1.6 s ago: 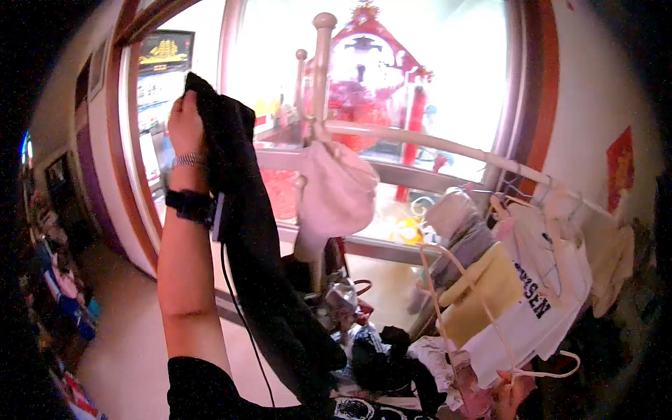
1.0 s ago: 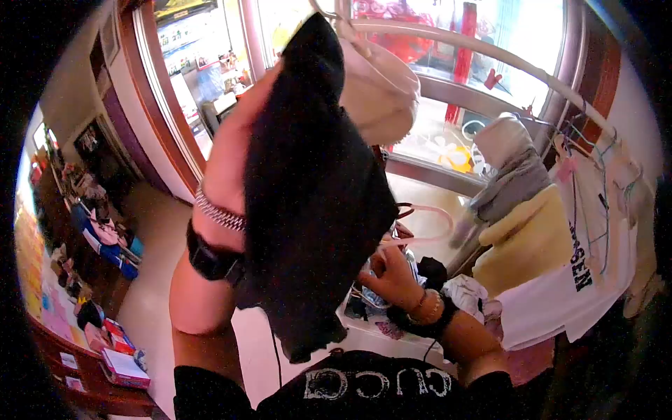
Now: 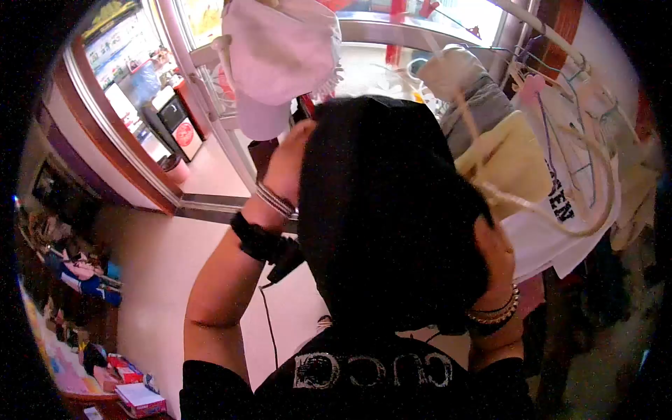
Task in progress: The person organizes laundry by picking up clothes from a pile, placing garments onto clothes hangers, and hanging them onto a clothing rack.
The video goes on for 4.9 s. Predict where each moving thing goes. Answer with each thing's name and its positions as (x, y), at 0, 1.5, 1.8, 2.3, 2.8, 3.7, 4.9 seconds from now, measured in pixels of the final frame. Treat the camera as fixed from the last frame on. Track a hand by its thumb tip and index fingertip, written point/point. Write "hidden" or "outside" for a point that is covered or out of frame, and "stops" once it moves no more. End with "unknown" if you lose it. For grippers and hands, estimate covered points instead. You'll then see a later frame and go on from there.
large black shirt: (388, 215) (419, 343) (436, 374) (477, 387) (478, 376) (497, 384) (485, 359)
pale pink plastic hanger: (499, 189) (508, 305) (523, 345) (542, 391) (479, 376) (532, 410) (519, 354)
left hand: (318, 144)/(320, 126) (345, 303)/(364, 275) (382, 350)/(389, 334) (503, 346)/(492, 337) (505, 350)/(501, 342) (465, 332)/(478, 313) (518, 339)/(530, 328)
right hand: (466, 227)/(457, 200) (507, 351)/(506, 343) (513, 369)/(509, 366) outside (484, 404)/(487, 394) (522, 413)/(525, 407) (467, 378)/(484, 356)

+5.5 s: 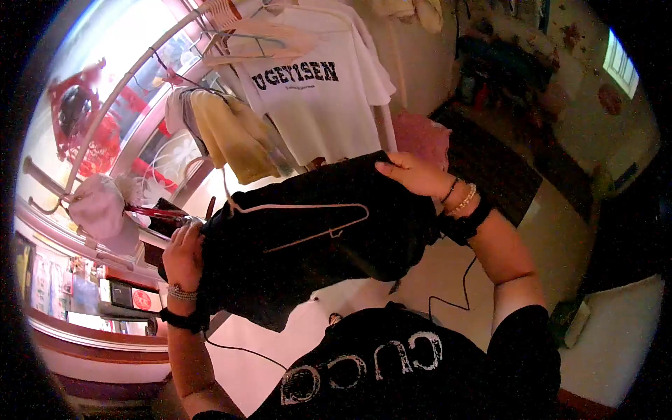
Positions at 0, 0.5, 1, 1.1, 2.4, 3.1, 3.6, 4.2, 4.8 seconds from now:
large black shirt: (304, 241) (290, 247) (273, 243) (265, 252) (193, 147) (183, 206) (175, 220) (160, 219) (159, 217)
pale pink plastic hanger: (257, 212) (255, 193) (212, 207) (222, 214) (109, 155) (90, 196) (90, 204) hidden hidden
left hand: (198, 235)/(197, 222) (205, 231)/(202, 220) (177, 260)/(169, 251) (183, 263)/(176, 255) (161, 226)/(148, 212) (166, 247)/(152, 235) (184, 259)/(181, 255) (243, 312)/(242, 305) (248, 271)/(237, 268)
right hand: (375, 166)/(377, 171) (341, 264)/(335, 252) (335, 172)/(316, 151) (324, 183)/(299, 168) (106, 107)/(107, 98) (106, 203)/(107, 185) (123, 237)/(112, 209) (204, 280)/(193, 266) (327, 197)/(327, 198)

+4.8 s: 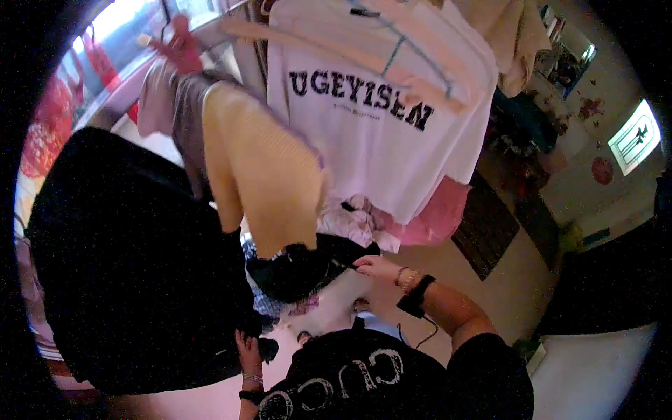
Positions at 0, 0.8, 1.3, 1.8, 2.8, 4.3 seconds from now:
small white top: hidden hidden hidden (371, 243) (358, 209) (301, 349)
left hand: (253, 338)/(236, 328) (273, 314)/(258, 305) (291, 373)/(279, 364) (310, 385)/(296, 381) (355, 394)/(344, 394) (253, 350)/(264, 343)
right hand: (357, 268)/(354, 264) (469, 178)/(451, 177) (403, 212)/(402, 209) (354, 238)/(354, 231) (357, 202)/(357, 196) (325, 305)/(316, 301)

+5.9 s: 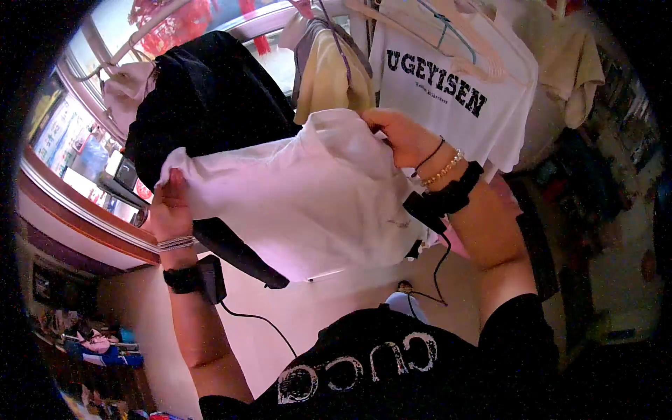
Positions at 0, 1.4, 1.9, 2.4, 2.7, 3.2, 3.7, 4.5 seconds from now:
small white top: (299, 205) (350, 213) (348, 195) (380, 201) (395, 209) (399, 204) (428, 210) (426, 206)
blue-gray wire hanger: (446, 29) outside (485, 209) (426, 219) (410, 220) (423, 218) (469, 233) (501, 223)
left hand: (174, 179)/(174, 177) (329, 186)/(332, 169) (331, 161)/(334, 147) (349, 168)/(347, 155) (385, 193)/(386, 179) (418, 220)/(420, 206) (377, 200)/(371, 178) (347, 165)/(346, 167)
right hand: (363, 153)/(348, 133) (434, 4)/outside (504, 206)/(501, 190) (467, 226)/(457, 216) (445, 221)/(436, 205) (439, 216)/(431, 213) (483, 216)/(474, 211) (494, 218)/(491, 211)

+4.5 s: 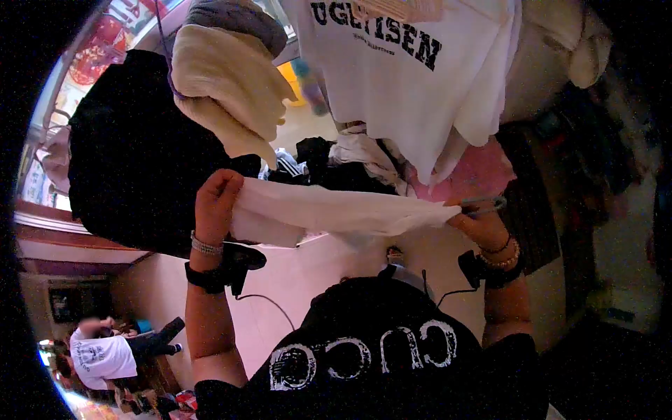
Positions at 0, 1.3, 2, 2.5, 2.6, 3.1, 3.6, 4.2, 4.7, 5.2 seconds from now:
small white top: (336, 212) (311, 201) (327, 214) (296, 233) (296, 238) (306, 238) (320, 222) (277, 212) (280, 218) (335, 186)
blue-gray wire hanger: (467, 208) (426, 191) (360, 203) (321, 203) (316, 221) (259, 221) (271, 209) (249, 181) (230, 168) (274, 130)
left hand: (237, 179)/(239, 180) (208, 167)/(209, 168) (299, 206)/(298, 194) (261, 224)/(263, 212) (261, 238)/(265, 226) (216, 258)/(217, 251) (229, 239)/(230, 233) (206, 213)/(205, 208) (187, 210)/(187, 204) (175, 235)/(177, 221)
right hand: (445, 215)/(443, 203) (409, 194)/(413, 183) (359, 200)/(355, 183) (334, 209)/(336, 187) (310, 214)/(310, 192) (367, 184)/(362, 182) (395, 170)/(387, 163) (346, 178)/(330, 153) (326, 150)/(314, 137) (427, 100)/(413, 93)

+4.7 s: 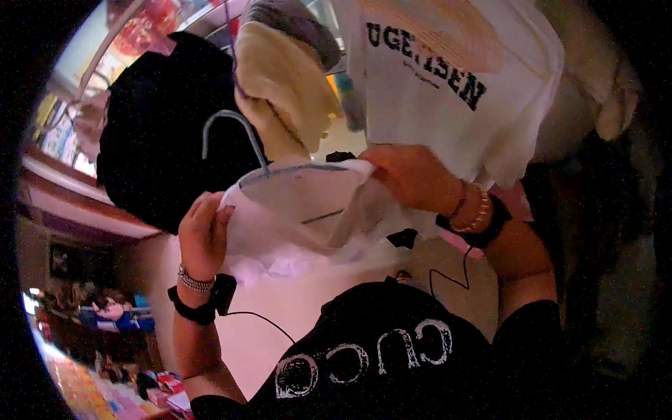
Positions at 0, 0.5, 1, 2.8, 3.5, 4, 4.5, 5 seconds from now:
small white top: (304, 226) (346, 213) (306, 216) (168, 137) (178, 76) stops
blue-gray wire hanger: (278, 173) (331, 148) (325, 140) (100, 66) hidden hidden hidden hidden
small black garment: (389, 209) (389, 209) (389, 209) (389, 209) (389, 209) (389, 209) (380, 196) (368, 166)
left hand: (227, 204)/(227, 198) (208, 225)/(213, 212) (180, 177)/(185, 180) (165, 154)/(158, 140) (239, 232)/(236, 220) (278, 239)/(278, 227) (255, 262)/(257, 261) (262, 223)/(264, 212)
right hand: (372, 175)/(362, 160) (471, 147)/(459, 138) (450, 155)/(437, 143) (105, 105)/(114, 100) (367, 234)/(373, 235) (419, 207)/(412, 203) (366, 195)/(368, 197) (375, 116)/(374, 110)

